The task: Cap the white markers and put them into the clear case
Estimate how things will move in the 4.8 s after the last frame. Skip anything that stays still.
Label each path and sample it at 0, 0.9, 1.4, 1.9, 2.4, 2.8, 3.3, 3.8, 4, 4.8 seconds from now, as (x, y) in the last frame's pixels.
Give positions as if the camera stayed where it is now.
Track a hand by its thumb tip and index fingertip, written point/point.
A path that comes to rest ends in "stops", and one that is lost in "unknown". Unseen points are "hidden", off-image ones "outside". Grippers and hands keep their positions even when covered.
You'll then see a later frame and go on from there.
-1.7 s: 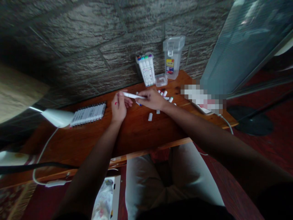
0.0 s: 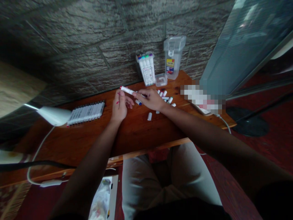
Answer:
white marker with red ends: (133, 93) (142, 95) (139, 101) (139, 101) (128, 93) (123, 87) (129, 89) (131, 90) (131, 91) (135, 93)
white marker cap with red end: hidden hidden hidden hidden hidden hidden hidden hidden (154, 82) (149, 78)
left hand: (122, 91)/(130, 91) (132, 96)/(135, 106) (130, 99)/(132, 95) (135, 102)/(136, 100) (129, 96)/(127, 97) (127, 90)/(128, 96) (131, 95)/(131, 100) (132, 96)/(131, 103) (133, 97)/(131, 103) (136, 99)/(133, 106)
right hand: (131, 93)/(138, 100) (138, 92)/(136, 93) (136, 100)/(132, 99) (138, 93)/(135, 100) (163, 76)/(151, 80) (150, 81)/(146, 85) (143, 92)/(143, 87) (143, 82)/(142, 89) (143, 79)/(145, 80) (144, 76)/(145, 79)

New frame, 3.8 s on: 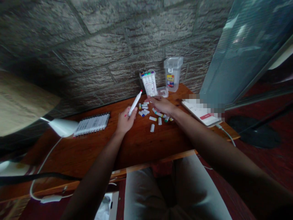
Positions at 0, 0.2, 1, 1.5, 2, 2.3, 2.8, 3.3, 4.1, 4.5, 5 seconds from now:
white marker with red ends: (135, 103) (135, 104) (139, 106) (139, 108) (140, 108) (140, 109) (141, 106) (145, 102) (147, 105) (157, 103) (159, 104)
white marker cap with red end: hidden (156, 96) (152, 92) (149, 97) (150, 98) (150, 98) (147, 96) (149, 90) (153, 93) (163, 88) (166, 90)
left hand: (136, 109)/(135, 115) (137, 109)/(135, 115) (140, 111)/(137, 118) (141, 113)/(139, 116) (140, 112)/(139, 116) (143, 113)/(141, 112) (143, 112)/(142, 115) (144, 114)/(143, 118) (146, 116)/(144, 118) (143, 112)/(144, 118) (141, 111)/(144, 117)
right hand: (146, 96)/(145, 102) (146, 94)/(148, 94) (147, 91)/(148, 93) (142, 95)/(146, 100) (142, 96)/(148, 103) (141, 98)/(147, 103) (139, 101)/(143, 105) (142, 93)/(144, 96) (146, 94)/(147, 93) (171, 73)/(162, 94) (163, 75)/(161, 94)

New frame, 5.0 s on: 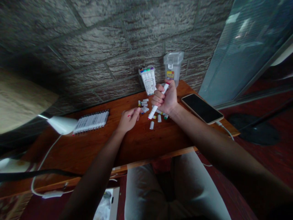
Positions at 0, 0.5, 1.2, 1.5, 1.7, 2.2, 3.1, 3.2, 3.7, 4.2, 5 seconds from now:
white marker with red ends: (158, 101) (155, 104) (151, 106) (151, 106) (153, 107) (155, 106) (152, 107) (151, 108) (146, 104) (145, 102) (145, 107)
white marker cap with red end: (166, 87) (154, 91) (147, 92) (149, 92) (152, 92) (156, 90) (153, 94) (152, 93) (155, 92) (150, 93) hidden
left hand: (140, 108)/(143, 114) (140, 109)/(144, 114) (140, 108)/(143, 113) (140, 108)/(143, 114) (140, 108)/(143, 114) (139, 108)/(143, 113) (139, 108)/(142, 115) (139, 108)/(142, 115) (138, 108)/(138, 120) (143, 110)/(141, 116) (145, 118)/(141, 121)
right hand: (163, 71)/(161, 91) (152, 77)/(150, 89) (146, 86)/(139, 93) (146, 84)/(146, 96) (149, 81)/(151, 96) (154, 77)/(154, 94) (148, 80)/(149, 95) (145, 82)/(147, 95) (145, 87)/(147, 94) (142, 92)/(147, 96) (149, 92)/(147, 98)

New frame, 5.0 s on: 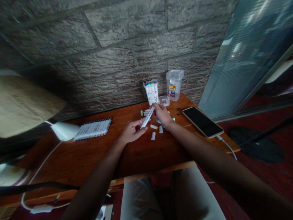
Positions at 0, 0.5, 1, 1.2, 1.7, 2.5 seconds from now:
white marker with red ends: (148, 117) (135, 114) (140, 127) (138, 128) (138, 127) (152, 97)
left hand: (147, 128)/(143, 131) (131, 109)/(132, 114) (129, 108)/(136, 118) (123, 106)/(135, 117) (125, 109)/(133, 121) (128, 110)/(137, 121)
right hand: (152, 104)/(150, 109) (144, 110)/(146, 112) (135, 132)/(135, 130) (135, 134)/(136, 131) (136, 134)/(137, 133) (150, 95)/(153, 97)

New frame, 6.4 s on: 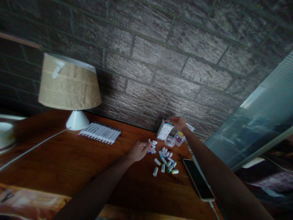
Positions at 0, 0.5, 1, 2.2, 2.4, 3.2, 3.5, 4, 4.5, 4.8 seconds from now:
right hand: (171, 121)/(169, 121) (189, 144)/(187, 144) (169, 121)/(167, 120) (169, 123)/(166, 123) (169, 122)/(167, 121) (168, 122)/(167, 123) (167, 123)/(166, 123) (167, 122)/(166, 121) (168, 120)/(166, 122) (169, 122)/(167, 121)

